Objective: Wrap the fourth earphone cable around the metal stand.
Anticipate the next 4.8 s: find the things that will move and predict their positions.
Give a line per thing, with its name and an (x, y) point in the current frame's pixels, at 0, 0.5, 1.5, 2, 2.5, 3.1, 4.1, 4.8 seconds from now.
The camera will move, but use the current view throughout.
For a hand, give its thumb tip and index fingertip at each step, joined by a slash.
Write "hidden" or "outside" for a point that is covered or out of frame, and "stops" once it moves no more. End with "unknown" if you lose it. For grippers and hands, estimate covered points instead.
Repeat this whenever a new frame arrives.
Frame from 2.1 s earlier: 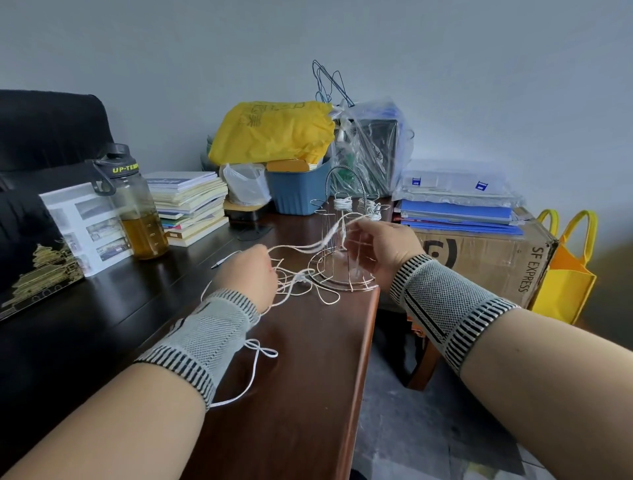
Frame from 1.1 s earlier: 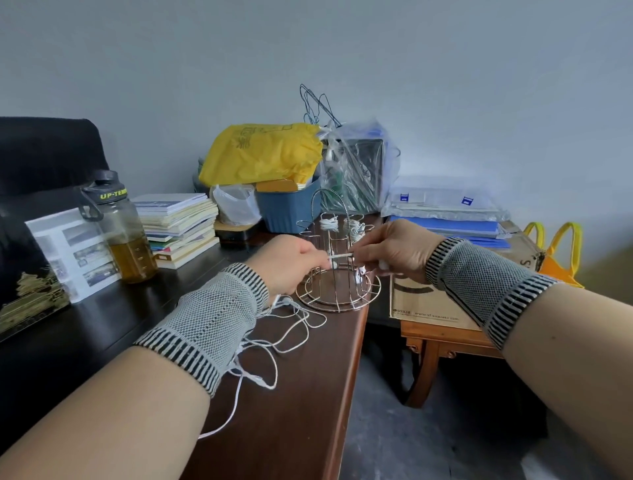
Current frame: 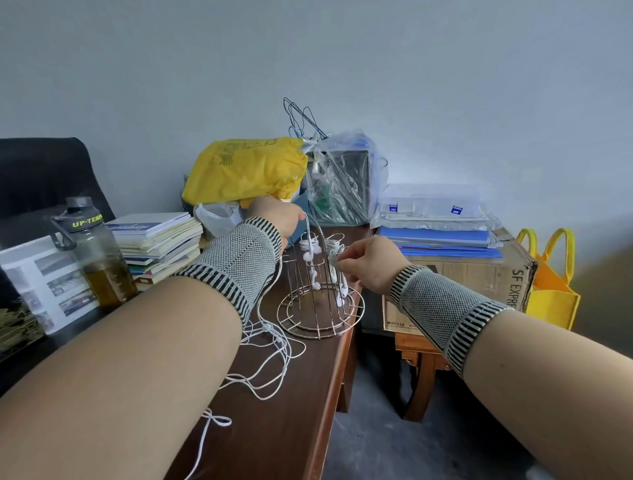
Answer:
white wired earphones: (315, 247) (327, 272) (305, 285) (308, 303) (302, 322) (296, 318) (311, 313) (318, 305)
left hand: (303, 215)/(293, 217) (306, 258)/(307, 261) (296, 302)/(302, 320) (308, 315)/(310, 336) (262, 325)/(256, 343) (220, 288)/(226, 295) (280, 313)/(281, 323) (229, 293)/(231, 296)
right hand: (335, 263)/(337, 267) (341, 272)/(340, 278) (314, 248)/(311, 255) (298, 299)/(295, 314) (345, 288)/(338, 299) (346, 287)/(333, 296) (347, 296)/(354, 330) (403, 319)/(399, 337)

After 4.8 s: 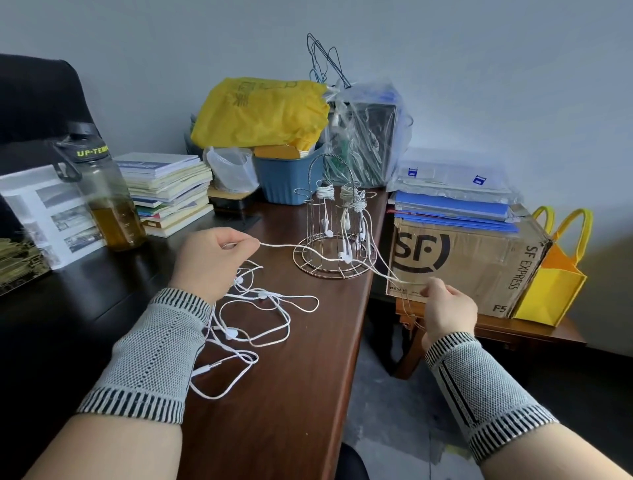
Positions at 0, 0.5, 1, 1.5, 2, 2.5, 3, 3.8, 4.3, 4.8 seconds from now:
white wired earphones: (346, 261) (322, 262) (346, 257) (344, 296) (314, 258) (339, 253) (348, 264) (344, 241) (381, 290) (382, 268)
left hand: (255, 240)/(258, 243) (308, 269)/(309, 276) (243, 244)/(245, 248) (266, 257)/(266, 264) (282, 264)/(282, 271) (246, 264)/(244, 265) (209, 252)/(201, 235) (228, 211)/(237, 213) (320, 217)/(317, 204) (354, 214)/(353, 217)
right hand: (430, 282)/(422, 300) (310, 269)/(301, 268) (405, 263)/(391, 271) (389, 280)/(380, 280) (329, 253)/(322, 267) (392, 245)/(379, 252) (366, 247)/(354, 257) (414, 238)/(399, 240) (434, 233)/(421, 232) (418, 230)/(402, 232)

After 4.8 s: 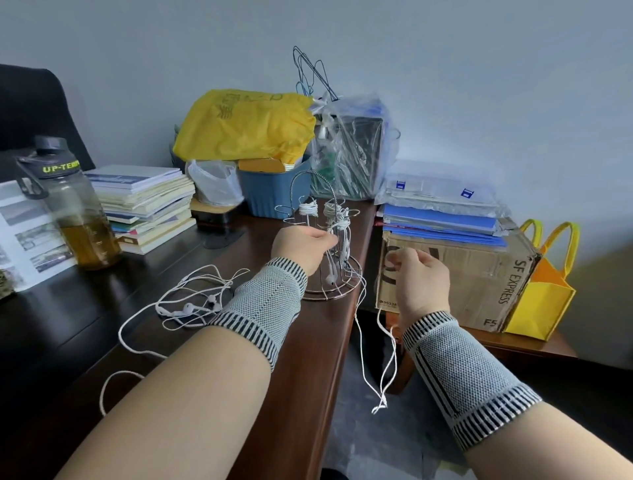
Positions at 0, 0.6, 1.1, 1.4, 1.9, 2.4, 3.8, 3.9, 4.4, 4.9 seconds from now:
white wired earphones: (364, 292) (344, 249) (341, 275) (347, 256) (338, 248) (338, 241) (343, 248) (343, 250) (347, 248) (337, 243)
left hand: (336, 234)/(335, 236) (331, 244)/(334, 250) (348, 246)/(344, 247) (337, 254)/(341, 250) (331, 241)/(334, 242) (333, 235)/(337, 240) (330, 248)/(341, 256) (330, 251)/(343, 259) (331, 256)/(340, 262) (327, 275)/(339, 284)
right hand: (401, 252)/(385, 254) (350, 248)/(349, 252) (350, 278)/(343, 292) (364, 249)/(357, 265) (346, 236)/(344, 241) (344, 239)/(344, 255) (349, 238)/(355, 253) (351, 241)/(357, 255) (358, 215)/(373, 241) (324, 259)/(322, 260)

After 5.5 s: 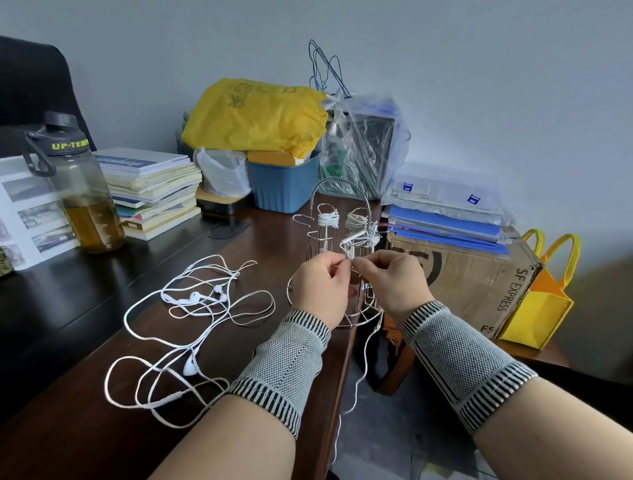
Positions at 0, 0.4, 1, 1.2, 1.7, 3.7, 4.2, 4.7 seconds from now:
white wired earphones: (353, 248) (351, 250) (357, 252) (361, 251) (369, 251) (363, 249) (372, 256) (371, 253)
left hand: (344, 258)/(351, 262) (337, 263)/(352, 274) (343, 257)/(352, 276) (347, 257)/(348, 251) (360, 251)/(356, 252) (361, 265)/(369, 265) (355, 254)/(362, 266) (362, 253)/(360, 256)
right hand: (354, 255)/(355, 270) (345, 269)/(347, 283) (366, 269)/(368, 282) (379, 264)/(381, 276) (402, 256)/(410, 271) (357, 286)/(355, 280) (377, 277)/(379, 289) (405, 247)/(409, 267)

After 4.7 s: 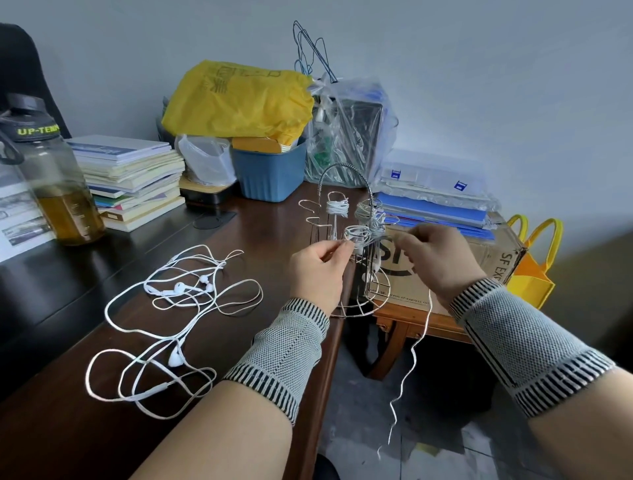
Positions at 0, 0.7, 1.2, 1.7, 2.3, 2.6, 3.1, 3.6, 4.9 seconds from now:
white wired earphones: (358, 239) (354, 254) (349, 287) (347, 248) (338, 238) (331, 242) stops
metal wire stand: (342, 242) (342, 242) (342, 242) (342, 242) (342, 242) (334, 250) (337, 251) (333, 252) (328, 249)
left hand: (349, 239)/(347, 242) (343, 246)/(352, 259) (327, 258)/(338, 263) (335, 259)/(346, 256) (335, 246)/(331, 260) (323, 259)/(320, 274) (331, 276)/(333, 306) (335, 267)/(338, 301) (317, 250)/(304, 274)
right hand: (393, 232)/(396, 252) (350, 202)/(349, 205) (334, 222)/(330, 218) (331, 245)/(331, 244) (356, 249)/(357, 251) (364, 259)/(345, 256) (352, 261)/(351, 258) (351, 257)/(348, 258) (345, 247)/(353, 256)

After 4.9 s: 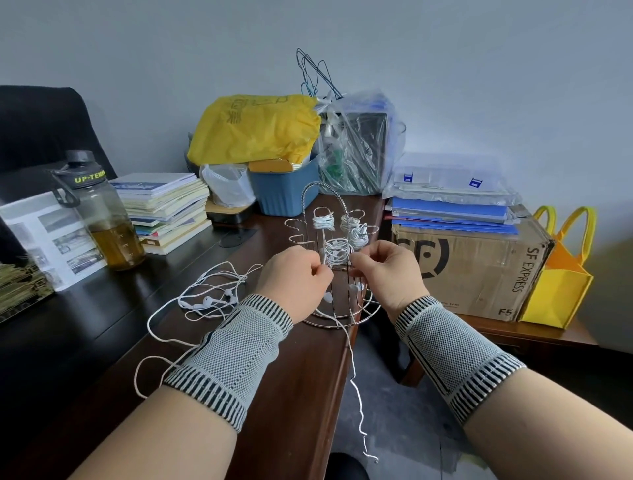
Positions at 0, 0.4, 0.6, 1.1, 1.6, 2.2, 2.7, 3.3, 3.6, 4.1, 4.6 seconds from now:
left hand: (322, 259)/(312, 282) (334, 279)/(329, 295) (331, 278)/(338, 282) (319, 283)/(319, 291) (321, 221)/(313, 256) (331, 270)/(324, 286) (331, 277)/(327, 294) (322, 243)/(322, 259) (321, 233)/(329, 261) (317, 260)/(333, 268) (331, 252)/(333, 244)
right hand: (349, 255)/(356, 263) (348, 273)/(348, 263) (338, 279)/(329, 266) (348, 257)/(350, 263) (360, 240)/(357, 262) (355, 270)/(358, 264) (341, 278)/(339, 269) (357, 251)/(354, 261) (365, 239)/(356, 258) (361, 243)/(365, 260) (363, 262)/(358, 261)

